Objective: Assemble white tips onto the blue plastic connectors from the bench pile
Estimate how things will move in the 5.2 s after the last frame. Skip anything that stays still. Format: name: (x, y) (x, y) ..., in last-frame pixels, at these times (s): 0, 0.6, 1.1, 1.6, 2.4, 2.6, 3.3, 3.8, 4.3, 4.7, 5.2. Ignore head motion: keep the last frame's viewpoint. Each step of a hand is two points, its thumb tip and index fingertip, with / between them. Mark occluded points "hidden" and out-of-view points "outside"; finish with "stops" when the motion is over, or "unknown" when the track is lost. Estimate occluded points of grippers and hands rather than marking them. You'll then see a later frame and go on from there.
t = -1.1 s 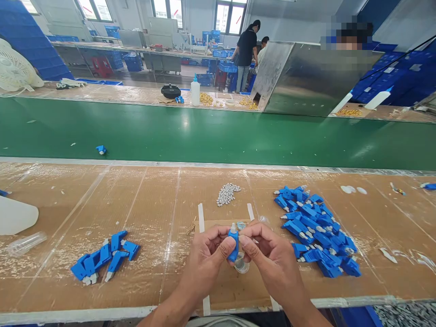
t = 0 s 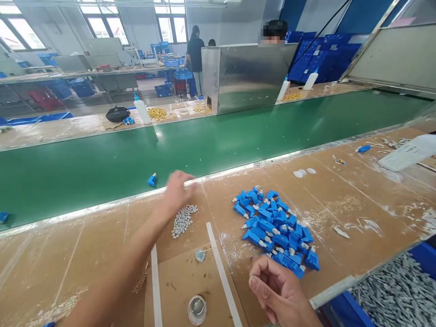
blue plastic connector: hidden (208, 232) outside outside outside outside outside outside outside outside hidden
thin wooden stick: hidden hidden hidden (202, 318) outside (197, 325) (201, 323) hidden hidden hidden hidden
left hand: (217, 193)/(216, 189) (219, 222)/(218, 219) (173, 282)/(171, 290) (171, 310)/(169, 303) outside outside (158, 308)/(165, 297) (156, 299)/(162, 292) (157, 318)/(171, 304) outside/(180, 323) outside/(171, 318)
right hand: (250, 276)/(253, 287) (242, 292)/(247, 301) (202, 308)/(205, 317) (203, 315)/(205, 325) (205, 317)/(203, 320) (204, 315)/(203, 318) (210, 316)/(209, 322) (195, 235)/(195, 237) (199, 231)/(200, 237) (202, 233)/(202, 237) outside

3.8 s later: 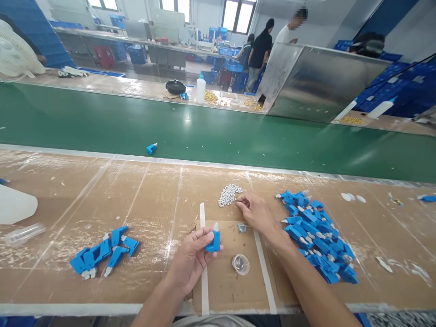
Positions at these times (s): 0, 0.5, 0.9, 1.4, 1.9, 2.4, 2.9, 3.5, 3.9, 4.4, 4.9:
blue plastic connector: (214, 241) (195, 257) (210, 296) (227, 278) (244, 295) (240, 297) (236, 290) (266, 308) (261, 218) (230, 135) (230, 135)
small white tip: hidden hidden hidden (248, 248) (255, 260) (255, 269) hidden hidden hidden hidden hidden
left hand: (215, 233)/(217, 231) (222, 243)/(223, 242) (240, 265)/(241, 254) (239, 250)/(242, 245) (244, 255)/(244, 262) (245, 260)/(244, 266) (246, 263)/(245, 270) (265, 272)/(260, 275) (236, 200)/(231, 203) (253, 170)/(252, 166) (292, 198)/(291, 194)
right hand: (241, 203)/(239, 205) (239, 203)/(240, 208) (242, 206)/(244, 208) (250, 245)/(250, 253) (263, 260)/(258, 265) (265, 269)/(259, 276) (266, 271)/(250, 275) (267, 276)/(275, 273) (277, 252)/(272, 251) (318, 273)/(307, 280) (329, 280)/(321, 292)

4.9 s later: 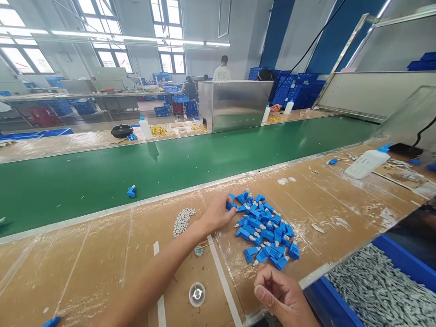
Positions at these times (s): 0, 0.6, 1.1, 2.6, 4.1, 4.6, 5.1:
blue plastic connector: (230, 203) (208, 285) (168, 276) (188, 313) (156, 304) (155, 299) (154, 292)
left hand: (233, 210)/(233, 206) (204, 285)/(204, 286) (167, 271)/(172, 265) (188, 298)/(194, 308) (154, 300)/(157, 298) unknown
right hand: (256, 285)/(261, 299) (210, 284)/(205, 278) (200, 293)/(201, 283) (205, 282)/(201, 283) (188, 233)/(188, 237) (183, 239)/(182, 233) (170, 245)/(178, 250)

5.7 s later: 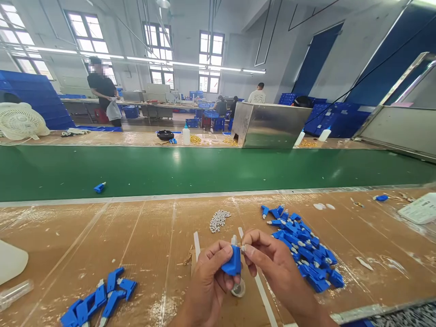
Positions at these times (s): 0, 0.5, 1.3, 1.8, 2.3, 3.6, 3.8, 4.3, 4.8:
blue plastic connector: (233, 260) (234, 270) (241, 274) (220, 209) (125, 186) stops
blue plastic connector: hidden hidden hidden hidden (268, 205) (217, 249) (230, 265) (242, 279) (242, 282)
thin wooden stick: hidden hidden hidden hidden hidden hidden hidden (257, 270) (253, 281)
small white tip: (243, 248) (245, 261) (254, 271) hidden hidden hidden hidden hidden hidden
left hand: (232, 245)/(234, 259) (237, 252)/(237, 267) (248, 257)/(245, 272) (220, 203)/(217, 210) (255, 196)/(252, 191) (225, 254)/(218, 243) (231, 259)/(230, 252) (239, 273)/(247, 270) (241, 276)/(250, 272)
right hand: (247, 246)/(245, 256) (254, 265)/(248, 270) (254, 269)/(258, 269) (261, 244)/(263, 257) (317, 276)/(317, 294) (247, 271)/(248, 274) (252, 273)/(248, 281) (269, 264)/(265, 266) (266, 280)/(259, 278)

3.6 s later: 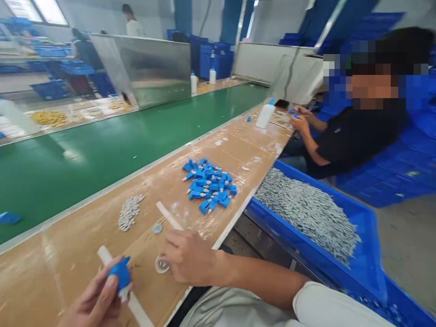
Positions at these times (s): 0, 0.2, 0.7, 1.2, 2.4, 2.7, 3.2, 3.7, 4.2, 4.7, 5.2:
blue plastic connector: (121, 275) (140, 281) (149, 293) (147, 299) (125, 306) (122, 309) (124, 308) (105, 300) (107, 315) (116, 312) (127, 312)
thin wooden stick: hidden hidden (160, 270) (154, 292) (166, 235) hidden hidden hidden hidden hidden hidden
small white tip: hidden hidden hidden hidden hidden hidden hidden (124, 280) (126, 305) (130, 306) (140, 287)
left hand: (128, 276)/(127, 261) (135, 278)/(142, 262) (143, 291)/(159, 270) (143, 296)/(161, 272) (120, 302)/(133, 281) (118, 311)/(130, 288) (120, 306)/(132, 284) (101, 302)/(116, 274) (108, 314)/(114, 284) (115, 305)/(130, 282) (125, 300)/(138, 284)
right hand: (168, 261)/(171, 262) (172, 260)/(171, 271) (169, 254)/(167, 258) (167, 277)/(158, 283) (164, 235)/(167, 235) (150, 207)/(149, 211) (140, 213)/(139, 207) (118, 280)/(133, 281) (121, 301)/(135, 304) (130, 301)/(138, 308) (140, 285)/(143, 294)

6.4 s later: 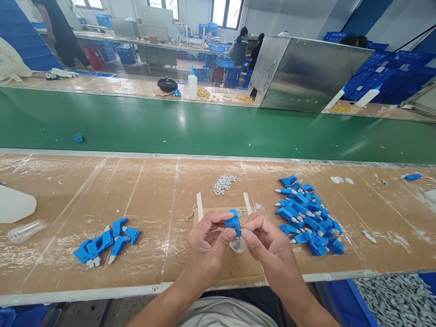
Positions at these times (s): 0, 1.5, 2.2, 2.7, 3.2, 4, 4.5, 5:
blue plastic connector: (234, 223) (253, 237) (233, 222) (174, 145) stops
blue plastic connector: hidden hidden hidden hidden (283, 177) (215, 234) (226, 243) (240, 252)
thin wooden stick: (251, 216) hidden hidden hidden hidden hidden (250, 238) (254, 239)
left hand: (236, 231)/(234, 219) (259, 242)/(261, 227) (244, 208)/(242, 200) (253, 141)/(251, 137) (285, 180)/(283, 179) (219, 236)/(216, 228) (231, 240)/(233, 238) (239, 245)/(250, 247)
right hand: (245, 230)/(244, 240) (262, 240)/(250, 228) (257, 223)/(242, 220) unknown

